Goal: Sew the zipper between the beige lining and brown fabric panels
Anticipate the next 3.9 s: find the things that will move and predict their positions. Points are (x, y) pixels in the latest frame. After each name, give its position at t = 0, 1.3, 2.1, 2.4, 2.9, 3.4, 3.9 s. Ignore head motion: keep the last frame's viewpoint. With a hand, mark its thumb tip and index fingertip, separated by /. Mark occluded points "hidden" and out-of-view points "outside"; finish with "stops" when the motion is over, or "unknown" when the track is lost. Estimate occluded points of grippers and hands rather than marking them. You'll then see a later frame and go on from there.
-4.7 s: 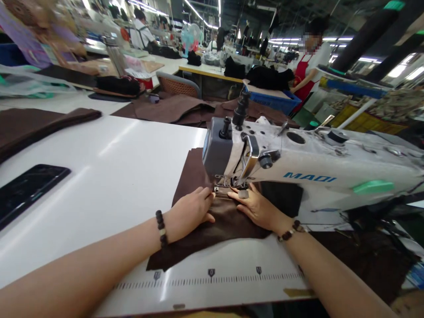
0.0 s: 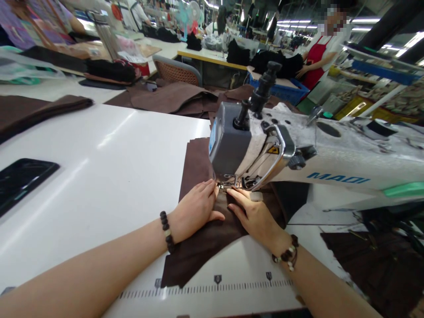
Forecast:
brown fabric panel with zipper and beige lining: (227, 214) (227, 212) (226, 211) (226, 210) (228, 205) (237, 248) (237, 244)
left hand: (223, 221)/(217, 190) (223, 221)/(217, 195) (224, 217)/(218, 191) (224, 216)/(218, 190) (222, 212)/(217, 188) (219, 216)/(220, 201) (220, 218)/(225, 203)
right hand: (231, 204)/(226, 192) (229, 207)/(224, 191) (228, 204)/(224, 190) (228, 203)/(225, 191) (240, 203)/(242, 189) (233, 212)/(225, 195) (232, 211)/(223, 194)

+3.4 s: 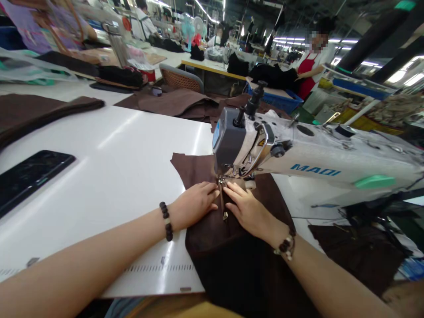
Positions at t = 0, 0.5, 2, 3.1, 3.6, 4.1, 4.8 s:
brown fabric panel with zipper and beige lining: (233, 234) (233, 231) (247, 260) (264, 245) (264, 251) (252, 262) (233, 257)
left hand: (218, 206)/(219, 194) (219, 208)/(223, 195) (219, 302)/(219, 312) (233, 294)/(228, 295) (227, 290)/(220, 292) (214, 285)/(209, 285) (209, 303)/(224, 248)
right hand: (230, 202)/(223, 188) (229, 203)/(221, 188) (250, 312)/(234, 247) outside/(252, 293) outside outside/(221, 277) (239, 303)/(221, 280)

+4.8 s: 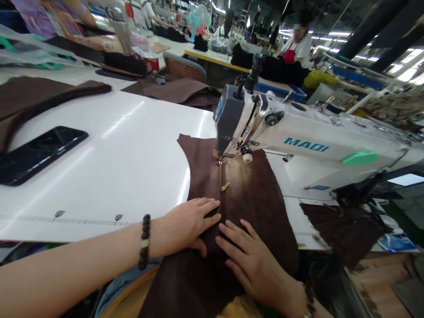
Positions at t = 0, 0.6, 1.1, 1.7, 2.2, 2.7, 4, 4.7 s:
brown fabric panel with zipper and beige lining: (229, 221) (228, 217) (227, 211) (225, 201) (223, 199) (225, 194) (223, 173) (223, 168)
left hand: (207, 255)/(221, 215) (218, 245)/(221, 204) (216, 236)/(221, 200) (217, 215)/(220, 184) (216, 201)/(219, 177) (217, 223)/(221, 203) (218, 190)/(222, 174) (219, 178)/(220, 169)
right hand: (233, 253)/(217, 236) (233, 203)/(224, 189) (231, 197)/(224, 183) (226, 182)/(224, 170) (225, 176)/(224, 162) (228, 197)/(223, 181) (227, 170)/(224, 170) (229, 168)/(222, 171)

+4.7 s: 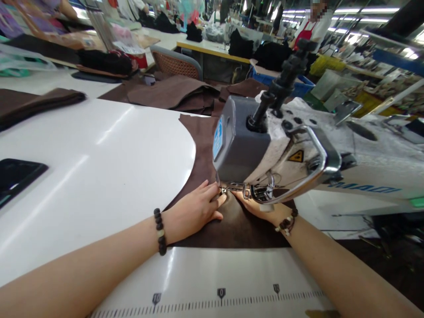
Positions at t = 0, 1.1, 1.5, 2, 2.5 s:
brown fabric panel with zipper and beige lining: (229, 196) (239, 239) (236, 236) (235, 234) (233, 230)
left hand: (225, 217)/(225, 200) (232, 223)/(222, 203) (231, 233)/(223, 195) (234, 227)/(224, 191) (234, 224)/(225, 191)
right hand: (237, 195)/(228, 197) (234, 214)/(231, 193) (230, 215)/(230, 193) (228, 211)/(228, 192) (228, 208)/(227, 190)

